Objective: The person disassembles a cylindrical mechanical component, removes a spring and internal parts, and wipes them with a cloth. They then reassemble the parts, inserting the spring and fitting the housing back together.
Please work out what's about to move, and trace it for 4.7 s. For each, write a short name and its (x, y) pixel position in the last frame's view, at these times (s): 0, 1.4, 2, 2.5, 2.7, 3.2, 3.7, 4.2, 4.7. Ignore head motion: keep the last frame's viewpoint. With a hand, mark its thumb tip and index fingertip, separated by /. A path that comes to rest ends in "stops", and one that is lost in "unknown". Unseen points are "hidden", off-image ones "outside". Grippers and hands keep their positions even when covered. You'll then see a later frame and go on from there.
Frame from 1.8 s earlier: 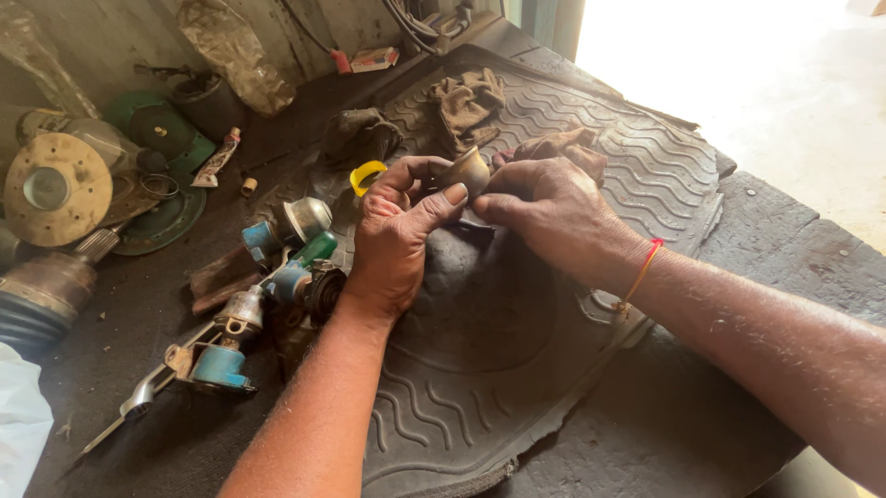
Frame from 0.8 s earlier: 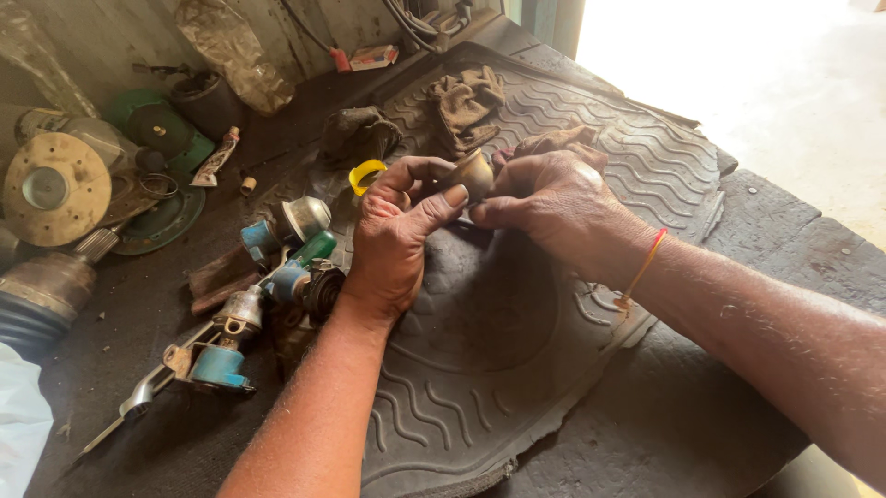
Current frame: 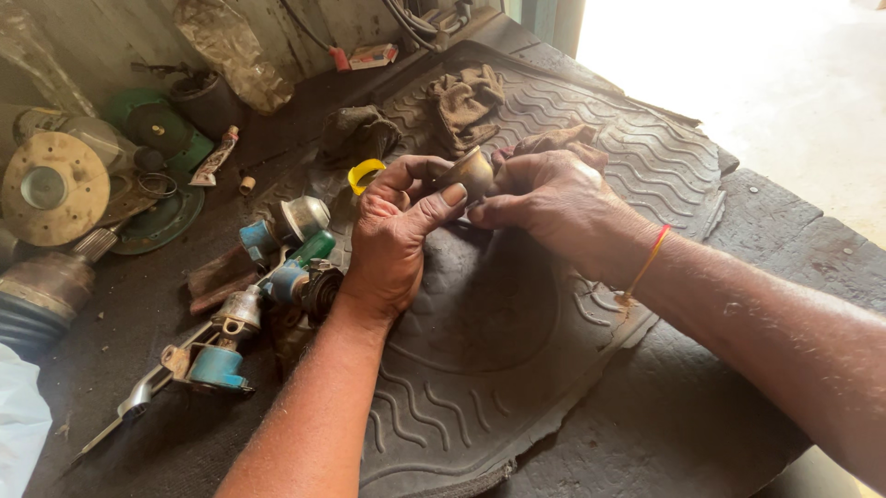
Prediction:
brass-coloured metal cup housing: (473, 173) (472, 173) (481, 179) (479, 188) (479, 182) (503, 184) (504, 178) (502, 164) (499, 161)
small pleated cylindrical filter: hidden hidden (470, 178) (463, 184) (429, 173) (426, 188) (417, 198) (447, 237) (423, 222)
left hand: (455, 193)/(454, 169) (456, 188)/(455, 170) (466, 197)/(466, 183) (459, 178)/(457, 175) (404, 160)/(417, 162) (387, 173)/(413, 174) (400, 181)/(416, 176) (474, 248)/(444, 241) (444, 229)/(438, 212)
right hand: (480, 213)/(496, 217) (471, 230)/(500, 211) (490, 218)/(492, 187) (494, 216)/(488, 184) (493, 216)/(490, 191) (492, 218)/(486, 182) (491, 217)/(486, 186) (488, 203)/(486, 182) (486, 203)/(484, 180)

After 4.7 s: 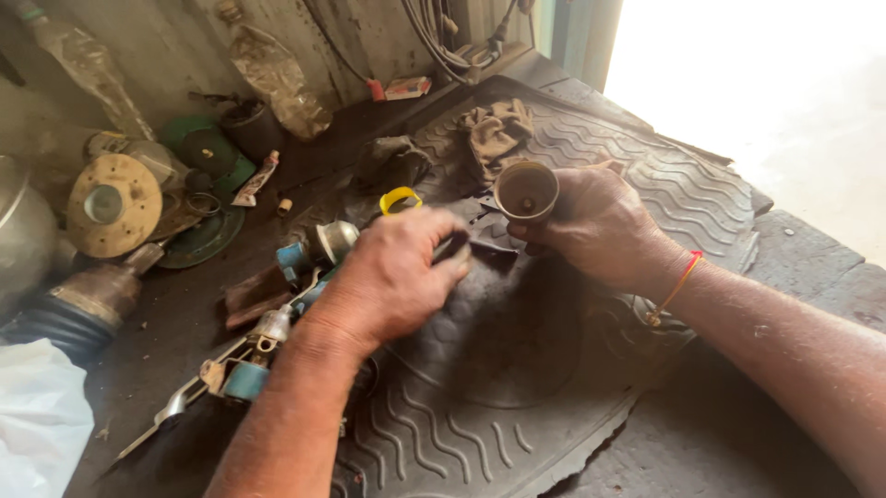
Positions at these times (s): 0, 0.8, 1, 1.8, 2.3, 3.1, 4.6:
brass-coloured metal cup housing: (526, 190) (526, 189) (526, 190) (515, 207) (480, 311) (483, 301) (483, 301)
small pleated cylindrical filter: (450, 246) (460, 238) (458, 218) (428, 222) (424, 213) (465, 227) (491, 196)
left hand: (470, 255)/(465, 237) (442, 206)/(454, 227) (424, 188)/(445, 199) (412, 198)/(432, 192) (402, 194)/(427, 187) (451, 203)/(478, 206) (477, 199)/(497, 176)
right hand: (512, 230)/(510, 206) (516, 230)/(511, 205) (514, 230)/(506, 206) (517, 233)/(514, 212) (518, 301)/(496, 285) (495, 257)/(473, 232) (496, 231)/(501, 229)

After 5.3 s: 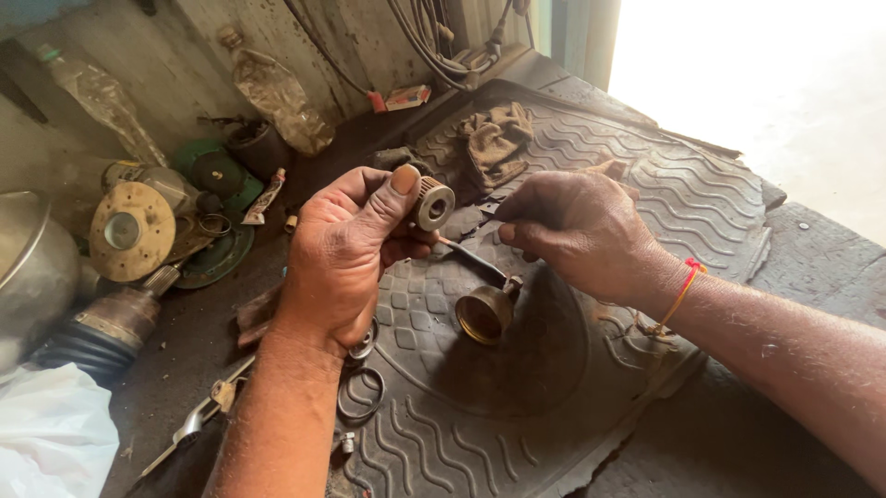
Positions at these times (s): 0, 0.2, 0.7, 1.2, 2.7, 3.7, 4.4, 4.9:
small pleated cylindrical filter: (431, 203) (440, 207) (465, 218) (461, 218) (351, 284) (430, 316) hidden hidden
long green-handled screwdriver: (235, 382) (235, 382) (235, 382) (235, 382) (235, 382) (235, 382) (235, 382) (184, 344)
left hand: (403, 175)/(420, 190) (408, 178)/(429, 195) (430, 188)/(447, 212) (429, 187)/(446, 214) (309, 257)/(363, 251) (449, 310)/(447, 300) (438, 307)/(442, 300) (441, 299)/(445, 292)
right hand: (507, 235)/(508, 225) (508, 229)/(509, 211) (494, 253)/(482, 219) (484, 273)/(462, 231) (579, 163)/(568, 157) (467, 242)/(461, 222) (165, 486)/(143, 459) (75, 417)/(63, 386)

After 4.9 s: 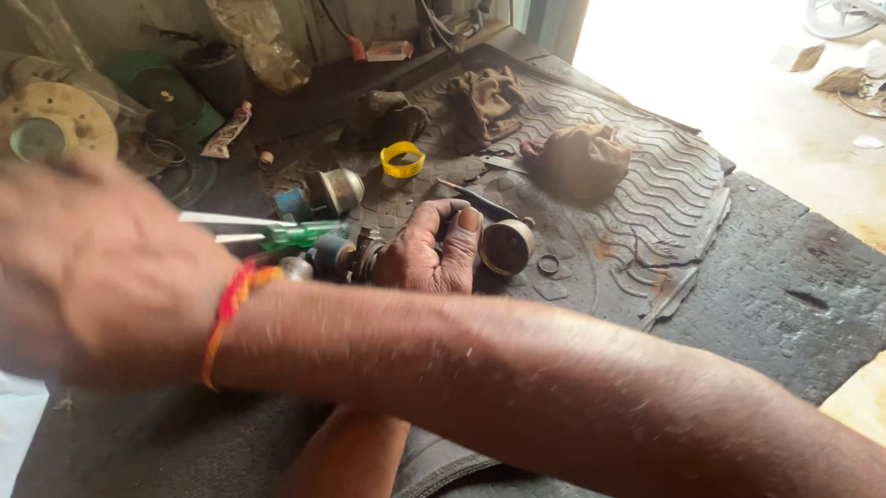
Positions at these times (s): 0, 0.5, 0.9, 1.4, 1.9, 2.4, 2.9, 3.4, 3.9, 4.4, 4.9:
small pleated cylindrical filter: hidden (460, 222) (450, 218) (457, 206) (470, 203) (483, 206) (484, 209) (502, 210) (500, 201) (444, 192) (465, 192)
long green-handled screwdriver: (194, 241) (237, 46) (688, 120) (664, 190) (665, 191) (669, 196) (655, 195) (651, 182) (665, 173) (671, 176) (661, 173)
left hand: (475, 215)/(467, 216) (448, 204)/(460, 223) (424, 189)/(458, 211) (435, 180)/(460, 198) (449, 179)/(470, 189) (466, 182)/(480, 187) (456, 181)/(485, 189) (481, 185)/(507, 195) (507, 193)/(494, 186) (420, 181)/(432, 166) (448, 186)/(458, 165)
right hand: (32, 323)/(16, 284) outside (529, 145)/(525, 131) (531, 218)/(533, 208) (525, 219)/(534, 209) (525, 218)/(536, 211) (523, 219)/(520, 211) (524, 218)/(539, 215) (533, 209)/(556, 214) (537, 198)/(549, 199) (546, 196)/(530, 168)

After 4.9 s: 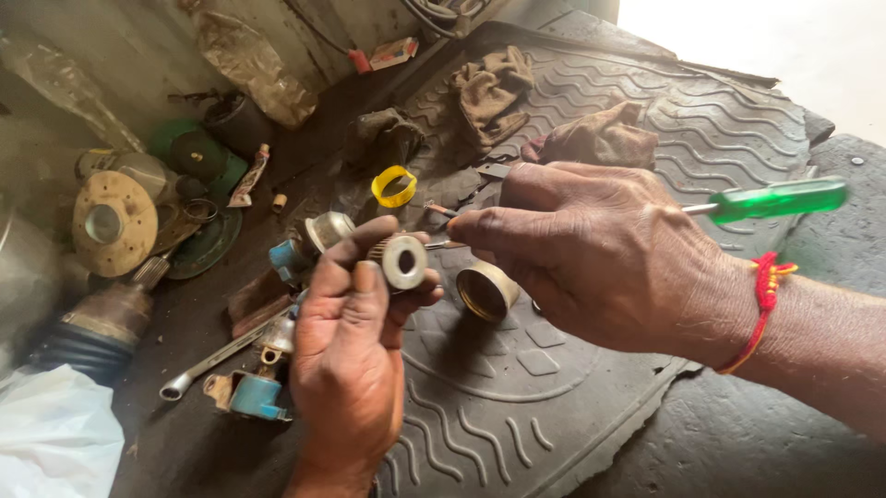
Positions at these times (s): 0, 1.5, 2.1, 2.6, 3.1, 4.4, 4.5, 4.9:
brass-coloured metal cup housing: (487, 289) (487, 289) (487, 289) (487, 289) (487, 289) (487, 289) (482, 298) (469, 300)
small pleated cylindrical filter: (400, 261) (407, 271) (425, 275) (429, 289) (449, 301) (414, 283) (418, 281) (422, 281)
long green-handled screwdriver: (648, 216) (628, 224) (686, 187) (663, 188) stops
left hand: (368, 266)/(392, 227) (363, 255)/(412, 239) (379, 261)/(430, 247) (405, 281)/(439, 260) (417, 284)/(441, 279) (371, 276)/(412, 277) (377, 277)/(408, 276) (386, 280)/(412, 278)
right hand: (493, 259)/(462, 230) (493, 280)/(495, 274) (497, 242)/(502, 234) (527, 227)/(512, 205) (472, 353)/(428, 273) (546, 287)/(514, 255) (537, 285)/(504, 256) (525, 283)/(509, 269)

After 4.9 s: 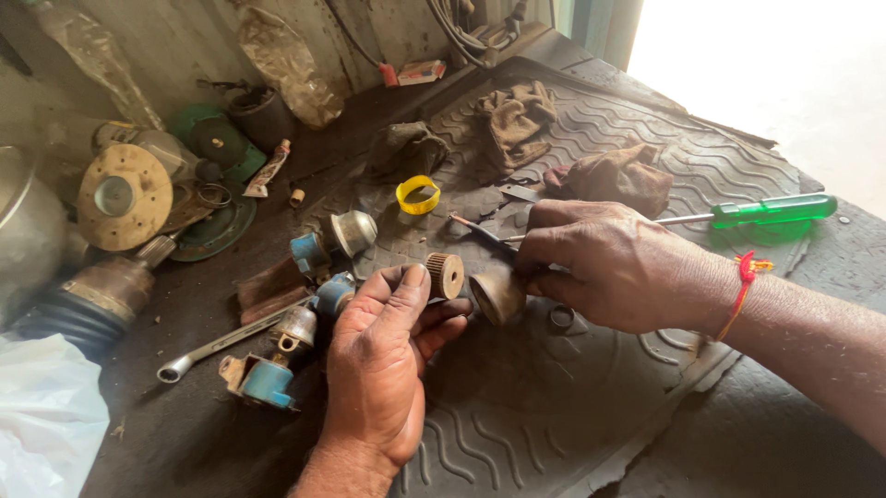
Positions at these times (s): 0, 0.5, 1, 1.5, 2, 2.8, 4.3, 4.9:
brass-coloured metal cup housing: (498, 293) (467, 299) (420, 329) (439, 327) (463, 317) (482, 268) (482, 246) (483, 239)
small pleated cylindrical filter: (444, 275) (414, 262) (399, 259) (436, 259) (459, 252) (412, 269) (454, 271) (463, 273)
left hand: (412, 270)/(433, 272) (383, 265)/(409, 255) (360, 266)/(399, 261) (397, 264)/(433, 261) (427, 268)/(446, 255) (378, 282)/(397, 241) (457, 299)/(434, 251) (474, 305)/(444, 256)
right hand: (538, 288)/(524, 274) (510, 307)/(505, 290) (490, 339)/(485, 308) (475, 338)/(480, 316) (475, 310)/(435, 308) (513, 237)/(469, 277) (512, 236)/(480, 236) (512, 239)/(480, 232)

